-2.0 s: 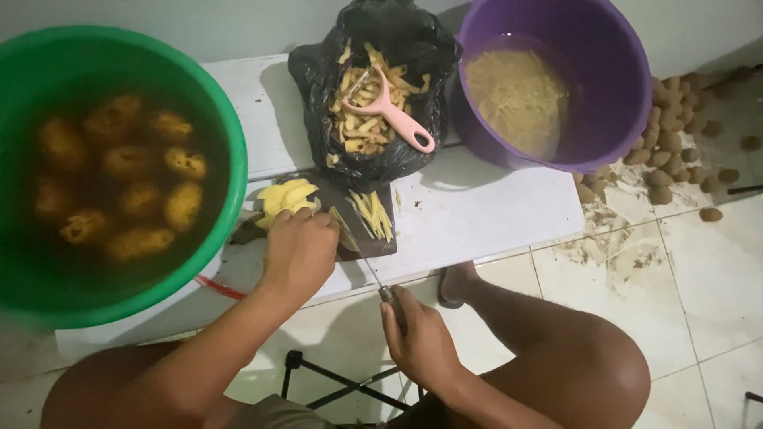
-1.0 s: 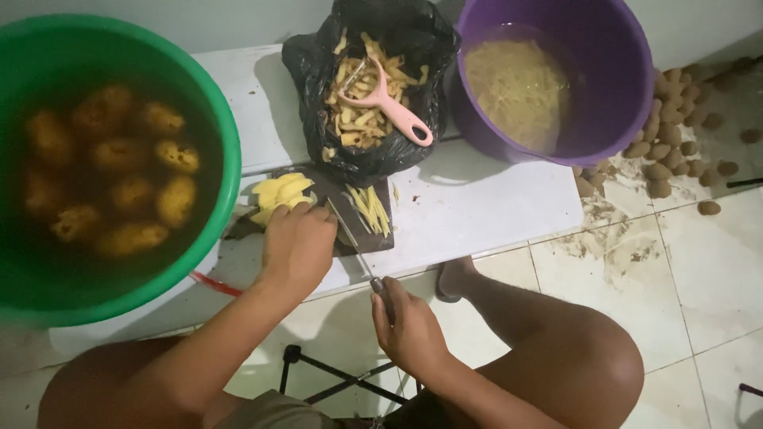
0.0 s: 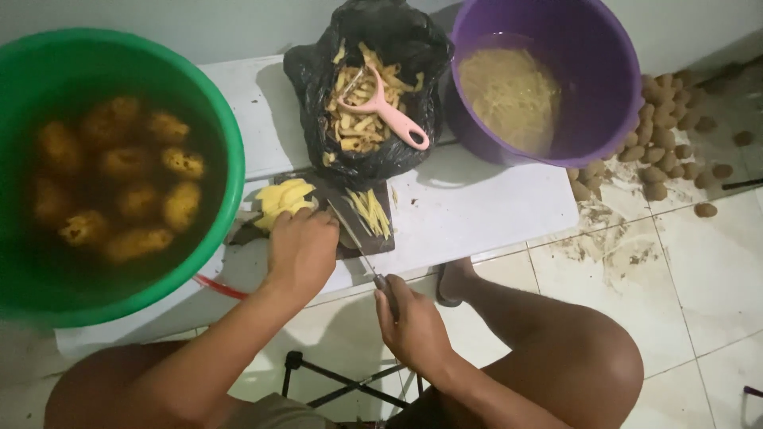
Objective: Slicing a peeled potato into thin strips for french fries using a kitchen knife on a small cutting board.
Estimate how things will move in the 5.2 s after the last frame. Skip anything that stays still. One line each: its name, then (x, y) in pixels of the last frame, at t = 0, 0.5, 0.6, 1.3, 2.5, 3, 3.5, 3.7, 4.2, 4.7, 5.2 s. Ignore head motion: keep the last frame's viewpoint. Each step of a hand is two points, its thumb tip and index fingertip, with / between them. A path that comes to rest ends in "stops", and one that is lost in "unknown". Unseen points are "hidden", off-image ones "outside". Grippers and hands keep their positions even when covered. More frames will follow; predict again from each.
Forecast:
kitchen knife with dark handle: (368, 265) (376, 265) (372, 267) (369, 271) (388, 270) (372, 275) (365, 267) (369, 271) (375, 273) (380, 264) (388, 257)
left hand: (316, 240)/(327, 243) (313, 242)/(327, 246) (312, 243)/(324, 245) (311, 244)/(325, 247) (306, 244)/(322, 248) (313, 240)/(325, 243) (313, 240)/(325, 245) (311, 244)/(325, 245) (308, 244)/(323, 248) (313, 242)/(325, 245) (334, 258)/(352, 214)
right hand: (379, 294)/(383, 298) (386, 297)/(391, 280) (384, 301)/(385, 297) (380, 306)/(384, 306) (398, 302)/(396, 298) (382, 306)/(384, 296) (373, 301)/(378, 286) (379, 304)/(378, 295) (384, 307)/(383, 296) (387, 298)/(394, 278) (396, 295)/(405, 272)

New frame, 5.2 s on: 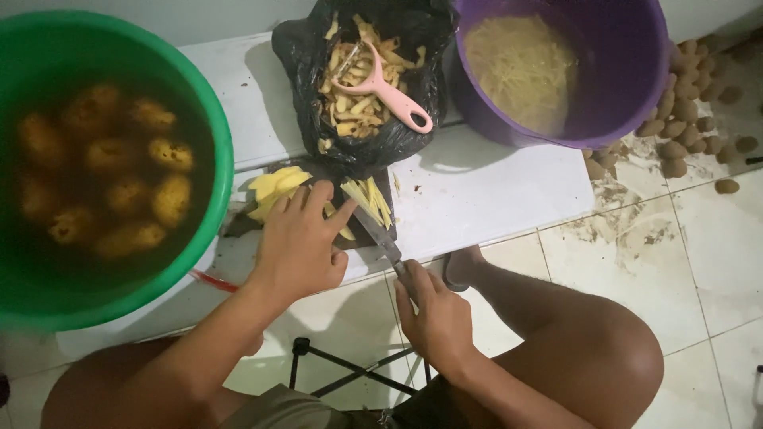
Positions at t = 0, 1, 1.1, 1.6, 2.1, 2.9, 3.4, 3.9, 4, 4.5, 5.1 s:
kitchen knife with dark handle: (389, 247) (390, 251) (391, 252) (405, 259) (397, 256) (477, 212) (472, 213) (475, 217) (475, 219) (481, 209) (471, 210)
yellow potato slice: (341, 225) hidden hidden (325, 230) stops
left hand: (332, 250)/(348, 203) (344, 264)/(357, 221) (334, 267)/(362, 221) (325, 240)/(339, 186) (326, 241)/(321, 205) (407, 252)/(386, 199) (392, 246)/(388, 194) (389, 251)/(388, 193) (387, 250)/(389, 192) (393, 251)/(389, 186) (389, 252)/(389, 184)
right hand: (398, 286)/(407, 262) (400, 283)/(406, 264) (399, 283)/(408, 260) (420, 287)/(415, 268) (410, 284)/(393, 267) (509, 245)/(502, 221) (505, 240)/(496, 220) (510, 239)/(497, 219) (508, 244)/(497, 223) (518, 238)/(509, 211) (510, 232)/(497, 207)

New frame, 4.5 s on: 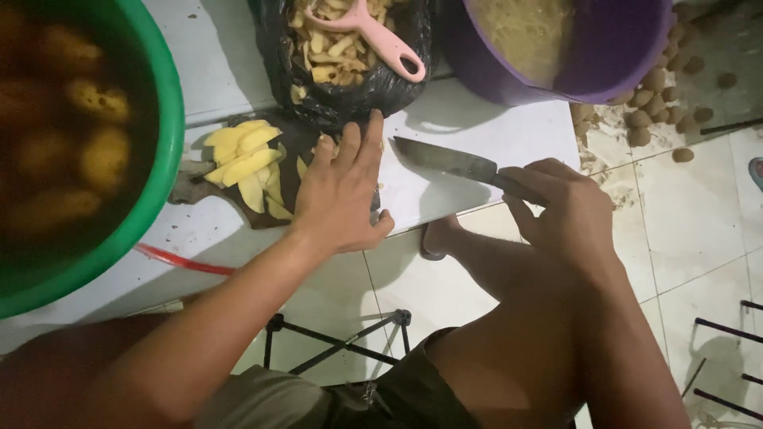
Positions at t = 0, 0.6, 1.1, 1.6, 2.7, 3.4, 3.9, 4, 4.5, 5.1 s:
kitchen knife with dark handle: (475, 168) (464, 170) (466, 172) (468, 176) (410, 242) (343, 228) (358, 230) (358, 231) (345, 231) (344, 233)
yellow potato slice: (305, 190) (305, 190) (305, 190) (305, 190) (305, 190) (308, 188) (312, 171) (314, 173) (308, 186) (311, 182)
left hand: (379, 216)/(374, 143) (375, 217)/(373, 140) (376, 216)/(378, 143) (377, 220)/(381, 145) (306, 198)/(296, 199) (294, 191)/(293, 191) (295, 182)/(305, 181) (296, 183)/(304, 184) (287, 188)/(291, 200) (291, 186)/(292, 198)
right hand: (513, 199)/(505, 170) (505, 193)/(492, 166) (502, 203)/(495, 174) (492, 210)/(484, 186) (427, 277)/(414, 260) (355, 268)/(358, 237) (372, 269)/(373, 239) (372, 270)/(371, 242) (360, 274)/(363, 242) (359, 276)/(361, 243)

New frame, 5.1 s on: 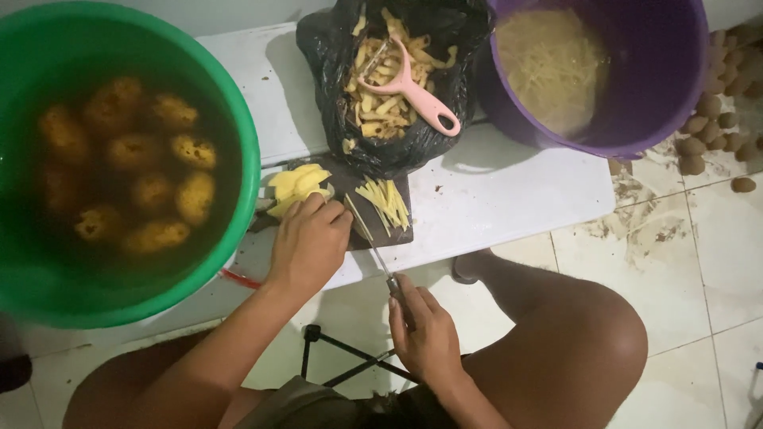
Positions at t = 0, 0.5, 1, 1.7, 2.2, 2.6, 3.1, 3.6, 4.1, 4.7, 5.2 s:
left hand: (339, 221)/(339, 231) (339, 223)/(340, 229) (333, 230)/(345, 226) (337, 227)/(345, 215) (335, 225)/(342, 226) (336, 228)/(344, 221) (334, 223)/(343, 223) (330, 225)/(341, 226) (331, 223)/(344, 217) (335, 226)/(342, 227) (337, 228)/(342, 230)
right hand: (394, 304)/(398, 275) (389, 299)/(394, 271) (407, 304)/(406, 282) (393, 307)/(396, 279) (392, 304)/(394, 276) (406, 311)/(410, 284) (395, 308)/(396, 282) (394, 307)/(397, 282) (401, 311)/(403, 286) (392, 311)/(393, 285) (392, 311)/(394, 285)

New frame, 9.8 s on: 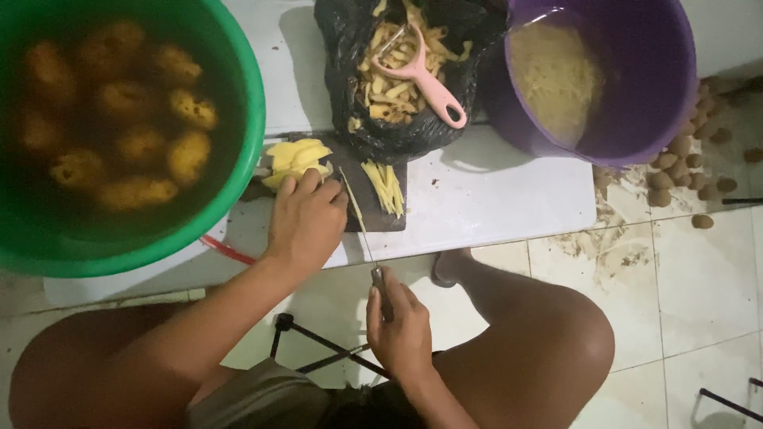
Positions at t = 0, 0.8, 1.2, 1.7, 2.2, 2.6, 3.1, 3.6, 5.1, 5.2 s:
kitchen knife with dark handle: (370, 255) (378, 236) (368, 247) (367, 246) (384, 250) (375, 254) (372, 254) stops
right hand: (376, 293)/(379, 267) (385, 274)/(383, 257) (374, 285)/(381, 259) (374, 283)/(377, 260) (391, 289)/(394, 266) (383, 292)/(386, 270) (379, 291)/(376, 271) (373, 294)/(377, 269) (375, 294)/(383, 267) (373, 289)/(379, 262)

